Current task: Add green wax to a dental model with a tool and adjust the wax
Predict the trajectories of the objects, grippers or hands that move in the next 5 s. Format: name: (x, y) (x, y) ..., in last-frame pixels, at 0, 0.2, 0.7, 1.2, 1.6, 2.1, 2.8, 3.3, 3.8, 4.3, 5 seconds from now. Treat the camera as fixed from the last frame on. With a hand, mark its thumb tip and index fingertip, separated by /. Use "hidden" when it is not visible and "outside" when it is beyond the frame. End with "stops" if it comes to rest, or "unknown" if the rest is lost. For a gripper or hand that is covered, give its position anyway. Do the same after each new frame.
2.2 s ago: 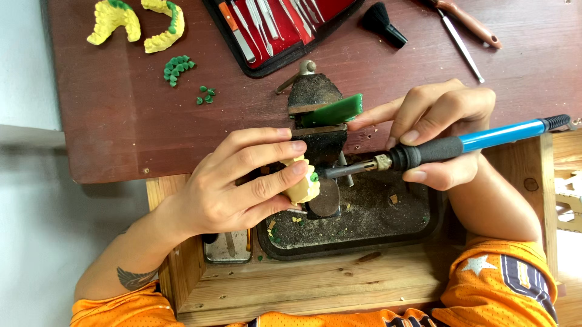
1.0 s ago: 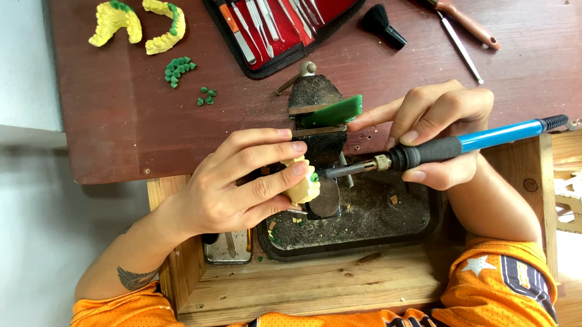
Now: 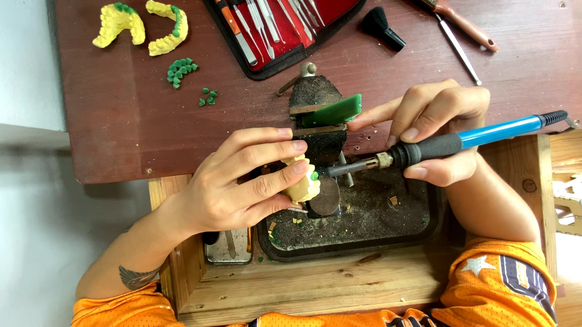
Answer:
right hand: (412, 170)/(416, 140) (412, 170)/(417, 140) (410, 169)/(417, 140) (411, 169)/(417, 141) (407, 170)/(413, 143) (407, 169)/(414, 141) (411, 170)/(415, 142) (407, 170)/(412, 143) (411, 170)/(415, 142) (410, 171)/(417, 141) (431, 167)/(437, 134)

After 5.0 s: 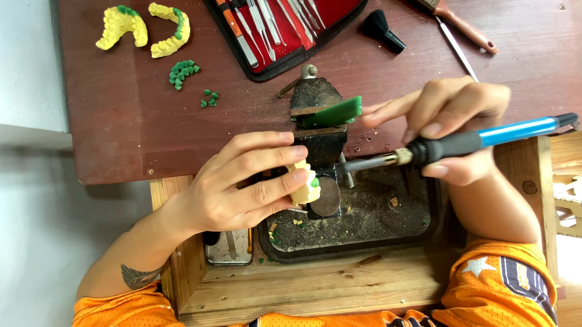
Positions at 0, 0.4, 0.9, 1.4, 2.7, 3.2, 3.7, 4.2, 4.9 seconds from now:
yellow dental model with one green wax tooth: (304, 183) (301, 180) (297, 164) (294, 156) (298, 160) (298, 160) (295, 160) (293, 164) (296, 160)
blue-handled soldering iron: (460, 144) (494, 102) (480, 96) (476, 99) (476, 95) (475, 93) (480, 92) (444, 151) (447, 148)
left hand: (302, 198)/(305, 173) (305, 190)/(305, 176) (298, 179)/(295, 166) (286, 169)/(286, 149) (294, 181)/(288, 141) (295, 180)/(285, 139) (295, 181)/(283, 144) (295, 179)/(286, 157) (294, 178)/(288, 149)
right hand: (431, 168)/(437, 135) (475, 124)/(488, 85) (463, 117)/(470, 80) (462, 123)/(467, 85) (462, 116)/(466, 81) (461, 113)/(463, 81) (464, 114)/(468, 80) (414, 171)/(419, 140) (410, 167)/(419, 141)

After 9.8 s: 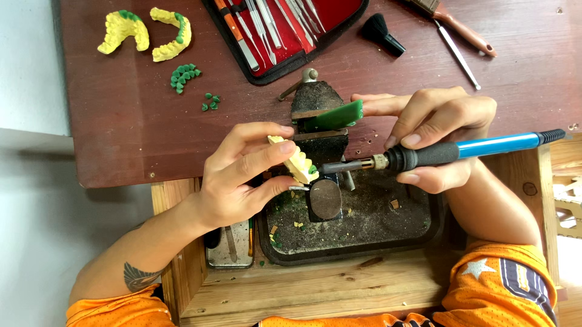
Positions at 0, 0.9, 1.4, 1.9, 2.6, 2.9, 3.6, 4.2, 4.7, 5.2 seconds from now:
blue-handled soldering iron: (443, 152) (447, 149) (441, 151) (443, 151) (446, 149) (447, 148) (490, 95) (476, 100) stops
left hand: (295, 179)/(289, 147) (296, 180)/(289, 148) (294, 178)/(288, 148) (294, 178)/(288, 148) (296, 180)/(289, 148) (295, 180)/(288, 149) (293, 178)/(282, 135) (292, 178)/(286, 140) stops
right hand: (407, 172)/(417, 148) (408, 169)/(419, 144) (405, 172)/(417, 145) (407, 172)/(417, 146) (407, 168)/(420, 143) (408, 168)/(421, 143) (478, 110)/(486, 77) (460, 119)/(467, 87) (461, 119)/(464, 88) (458, 119)/(462, 87)

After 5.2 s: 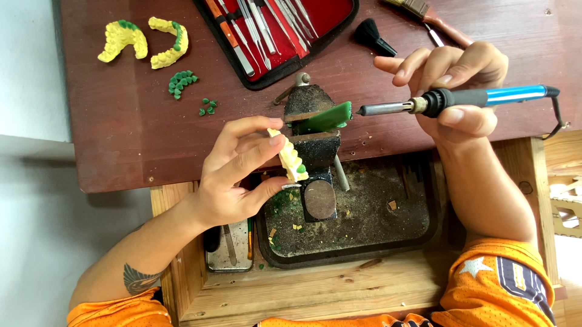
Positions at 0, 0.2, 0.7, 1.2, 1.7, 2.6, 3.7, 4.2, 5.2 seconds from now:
blue-handled soldering iron: (459, 98) (460, 98) (460, 98) (434, 144) (427, 149) stops
right hand: (447, 118)/(449, 87) (448, 116)/(448, 87) (447, 115)/(449, 87) (406, 164)/(410, 135) (397, 169)/(402, 141) stops

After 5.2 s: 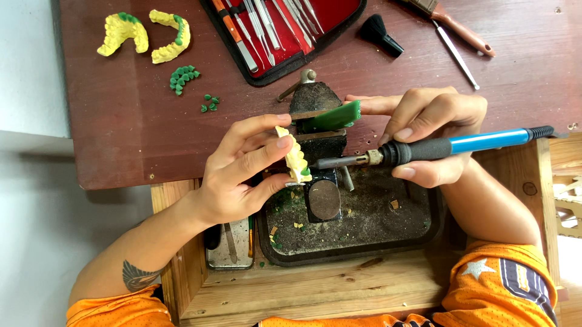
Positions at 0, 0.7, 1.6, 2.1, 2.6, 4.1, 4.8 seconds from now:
yellow dental model with one green wax tooth: (295, 156) (294, 156) (294, 157) (289, 156) (259, 167) (257, 176) (277, 215)
blue-handled soldering iron: (435, 149) (437, 147) (437, 147) (443, 142) (487, 126) (491, 88) (489, 89)
left hand: (290, 175)/(286, 142) (290, 175)/(286, 142) (290, 175)/(286, 142) (292, 180)/(282, 139) (267, 201)/(264, 133) (214, 187)/(294, 155) (257, 258)/(291, 182)
right hand: (402, 168)/(412, 141) (405, 166)/(414, 140) (403, 166)/(414, 139) (414, 161)/(423, 131) (472, 150)/(484, 108) (485, 105)/(493, 68) (483, 105)/(492, 70)

